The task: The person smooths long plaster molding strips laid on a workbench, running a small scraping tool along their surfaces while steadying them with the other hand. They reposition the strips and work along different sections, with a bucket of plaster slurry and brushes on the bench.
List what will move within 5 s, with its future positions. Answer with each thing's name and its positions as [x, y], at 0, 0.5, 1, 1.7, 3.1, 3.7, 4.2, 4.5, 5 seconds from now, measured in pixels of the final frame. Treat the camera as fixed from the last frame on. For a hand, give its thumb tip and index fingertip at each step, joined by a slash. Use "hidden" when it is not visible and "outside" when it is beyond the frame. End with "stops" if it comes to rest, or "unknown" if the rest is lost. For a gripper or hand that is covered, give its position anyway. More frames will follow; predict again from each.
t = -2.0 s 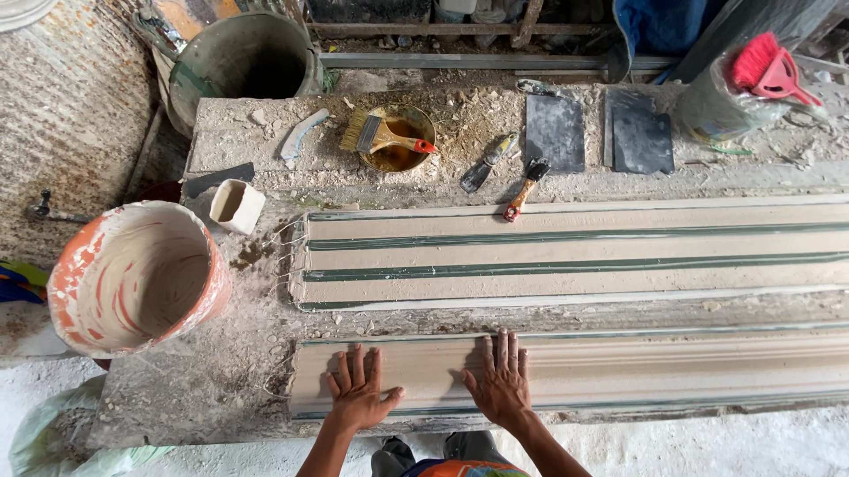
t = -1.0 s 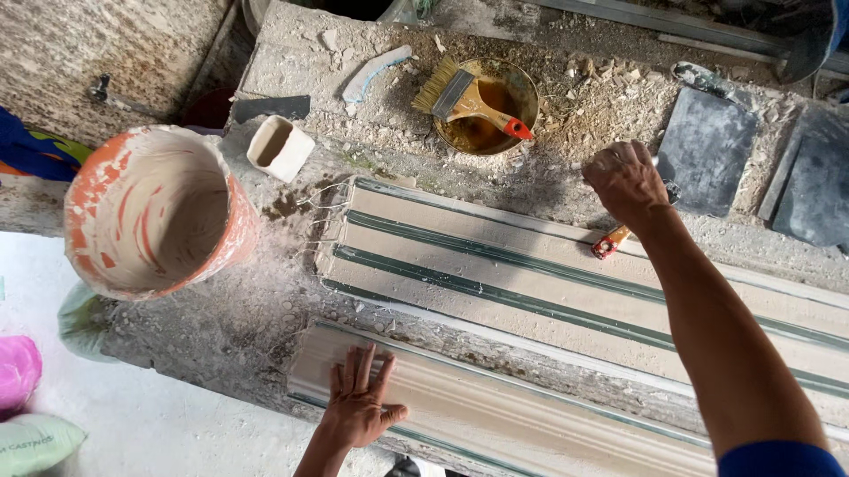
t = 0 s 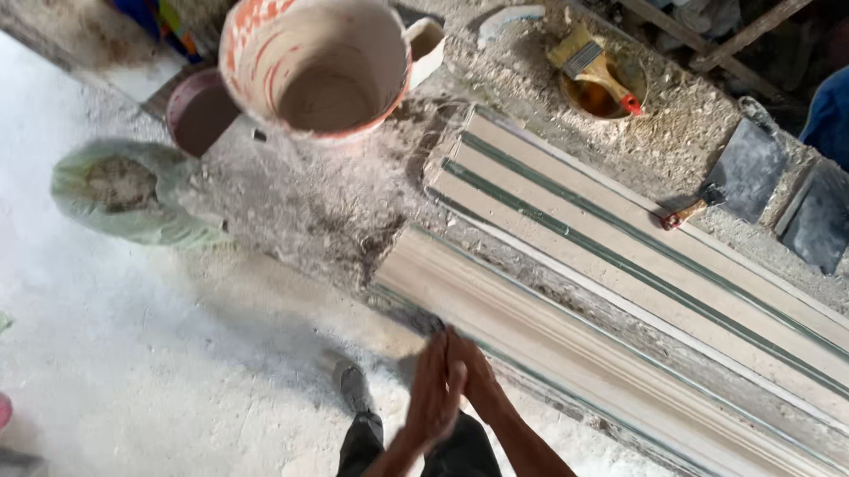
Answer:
small metal putty knife scraper: [435, 327] [408, 304] [386, 283] [452, 325] [407, 305] [366, 300] [458, 416] [409, 376] [415, 375]
left hand: [463, 367]/[446, 336] [448, 337]/[435, 324] [410, 302]/[409, 293] [385, 272]/[381, 258] [372, 265]/[383, 257] [357, 281]/[352, 282] [401, 353]/[435, 307] [390, 354]/[431, 309] [389, 343]/[425, 302]
right hand: [449, 349]/[447, 354] [442, 323]/[423, 320] [400, 310]/[397, 294] [454, 345]/[462, 326] [419, 320]/[424, 315] [366, 324]/[368, 324] [457, 410]/[463, 402] [416, 369]/[427, 375] [431, 374]/[430, 373]

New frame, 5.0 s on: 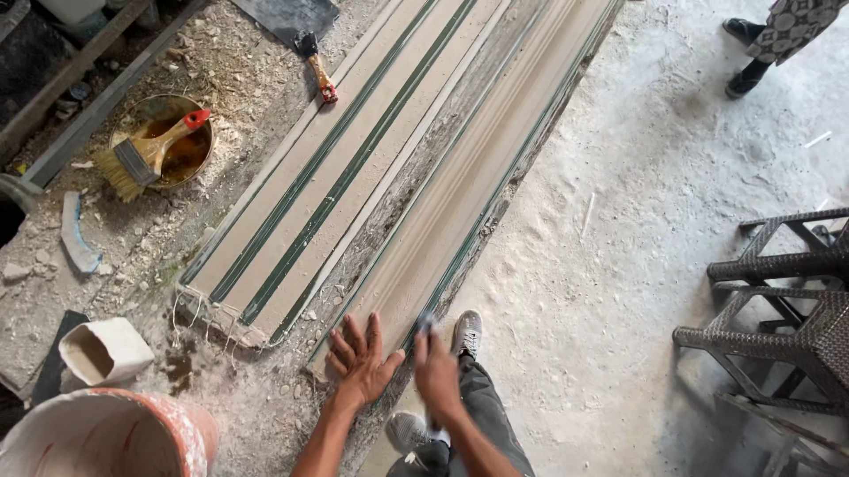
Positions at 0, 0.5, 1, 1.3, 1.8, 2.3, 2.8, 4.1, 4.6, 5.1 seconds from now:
small metal putty knife scraper: [426, 339] [449, 298] [453, 286] [427, 329] [463, 269] [497, 220] [502, 207] [579, 86] [570, 103] [604, 33]
left hand: [404, 355]/[370, 315] [392, 358]/[368, 323] [381, 348]/[364, 321] [381, 347]/[364, 318] [422, 280]/[406, 254] [472, 202]/[456, 177] [464, 207]/[449, 180] [541, 100]/[534, 74] [552, 94]/[547, 65] [551, 94]/[545, 63]
right hand: [431, 320]/[434, 317] [450, 290]/[454, 286] [447, 284]/[445, 286] [421, 327]/[424, 325] [460, 262]/[463, 260] [500, 211]/[501, 210] [504, 196]/[507, 193] [579, 77]/[574, 89] [572, 92]/[573, 97] [606, 20]/[603, 31]

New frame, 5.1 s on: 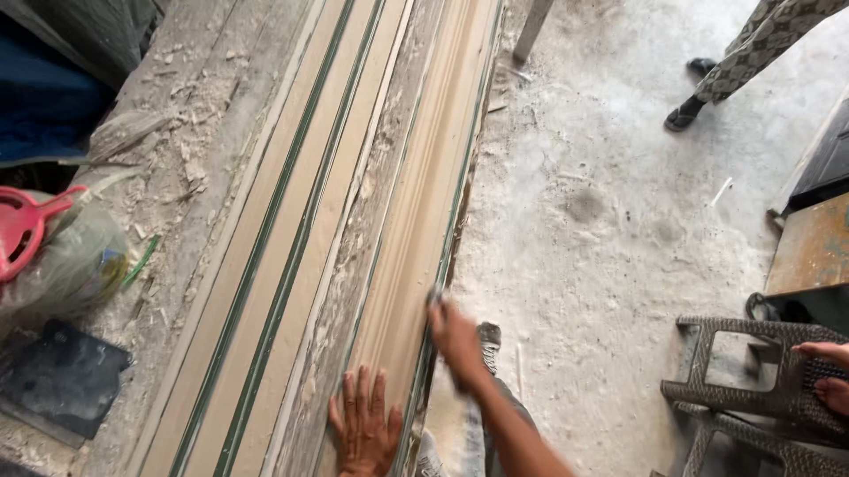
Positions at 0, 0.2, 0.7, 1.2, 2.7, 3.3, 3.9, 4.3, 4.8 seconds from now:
small metal putty knife scraper: [438, 303] [445, 294] [453, 241] [467, 202] [487, 88] [477, 120] [499, 51] [478, 136] [493, 87]
left hand: [398, 403]/[379, 367] [403, 346]/[382, 313] [435, 226]/[413, 198] [447, 248]/[408, 203] [455, 210]/[425, 161] [445, 157]/[433, 136] [450, 167]/[435, 142] [461, 97]/[445, 79] [465, 95]/[449, 73]
right hand: [433, 296]/[438, 292] [437, 292]/[444, 290] [450, 231]/[455, 225] [463, 186]/[467, 188] [478, 79]/[477, 96] [472, 115]/[470, 129] [489, 39]/[489, 57] [475, 125]/[480, 129] [489, 65]/[490, 80]

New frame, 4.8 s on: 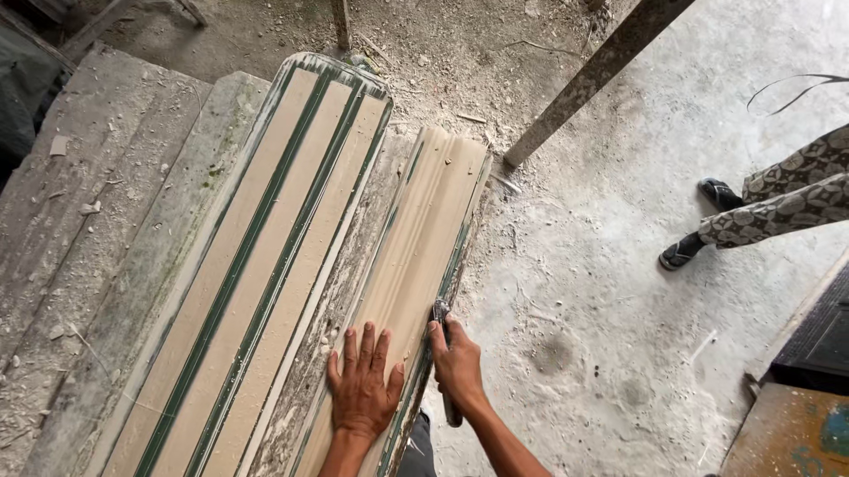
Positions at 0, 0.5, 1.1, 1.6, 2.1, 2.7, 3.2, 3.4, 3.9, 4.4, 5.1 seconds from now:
small metal putty knife scraper: [442, 334] [461, 277] [469, 222] [483, 193] [480, 190] [559, 206] [457, 71] [429, 1] [388, 74] [387, 87] [379, 82]
left hand: [398, 366]/[384, 329] [396, 371]/[381, 334] [426, 252]/[400, 223] [446, 186]/[414, 162] [448, 183]/[417, 158] [426, 179]/[395, 162] [388, 163]/[350, 163] [393, 161]/[351, 163] stops
right hand: [440, 310]/[443, 310] [458, 258]/[462, 261] [466, 212]/[472, 218] [492, 193]/[483, 194] [498, 184]/[494, 195] [533, 196]/[523, 197] [466, 82]/[454, 66] [413, 11]/[416, 3] [374, 88]/[378, 87] [374, 89]/[371, 82] [370, 92]/[368, 87]

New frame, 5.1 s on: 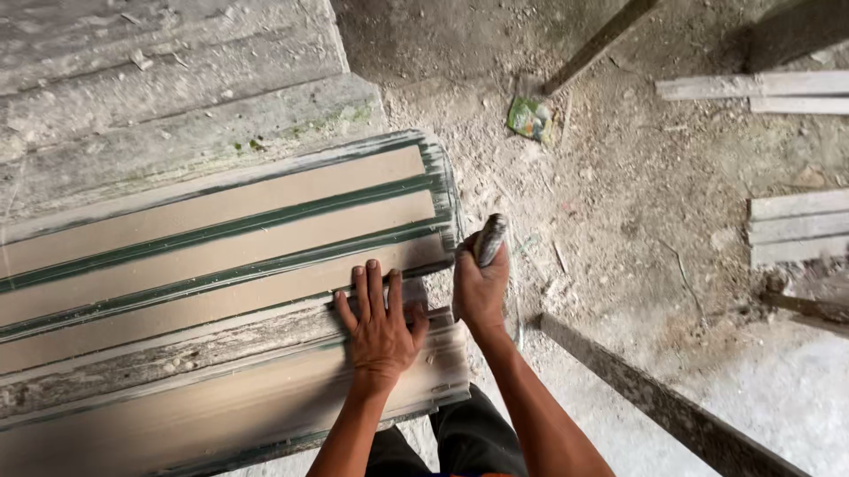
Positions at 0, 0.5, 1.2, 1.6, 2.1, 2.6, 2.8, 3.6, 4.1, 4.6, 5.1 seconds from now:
small metal putty knife scraper: [483, 252] [516, 227] [495, 248] [497, 257] [488, 273] [533, 298] [541, 385] [451, 420] [453, 402] stops
left hand: [417, 312]/[392, 273] [417, 310]/[392, 272] [417, 310]/[391, 271] [415, 311]/[389, 270] [410, 307]/[384, 269] [409, 307]/[382, 269] [405, 310]/[386, 278] [459, 420]/[411, 333] [459, 403]/[418, 338] [458, 403]/[418, 333] [455, 402]/[417, 328]
right hand: [467, 247]/[470, 244] [470, 241]/[473, 243] [461, 268]/[462, 269] [464, 275]/[468, 272] [474, 268]/[479, 267] [512, 296]/[510, 290] [517, 387]/[523, 359] [454, 442]/[457, 411] [457, 423]/[459, 400] [456, 415]/[459, 390] [462, 414]/[459, 390]

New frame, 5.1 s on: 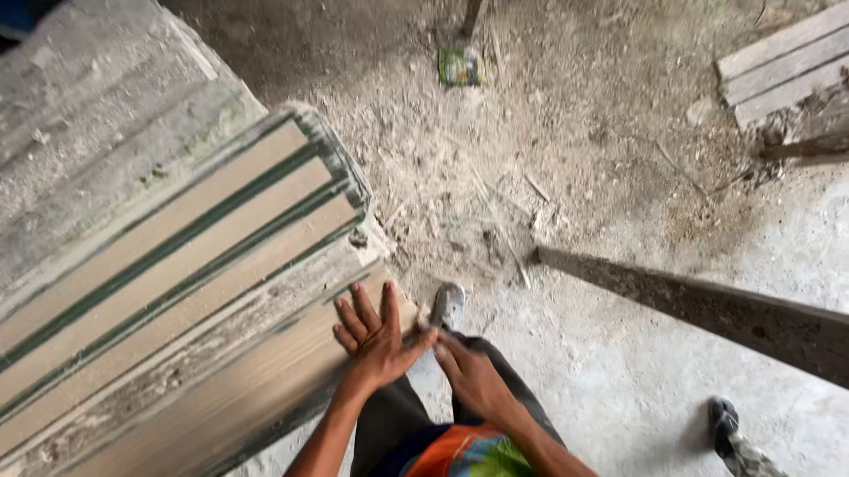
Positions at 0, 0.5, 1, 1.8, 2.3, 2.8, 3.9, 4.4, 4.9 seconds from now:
small metal putty knife scraper: [435, 337] [419, 313] [426, 327] [350, 268] [443, 228] [397, 224] [311, 220] [372, 216] [372, 201]
left hand: [435, 338]/[384, 284] [428, 359]/[372, 291] [416, 359]/[362, 291] [292, 310]/[256, 302] [314, 298]/[297, 283] [299, 296]/[284, 286] [245, 294]/[220, 295] [300, 288]/[283, 288] [208, 343]/[185, 366]
right hand: [442, 346]/[441, 327] [428, 326]/[423, 311] [420, 322]/[412, 304] [378, 271]/[367, 251] [442, 240]/[431, 220] [405, 225]/[400, 213] [285, 235]/[280, 234] [396, 211]/[375, 196] [395, 201]/[380, 191]

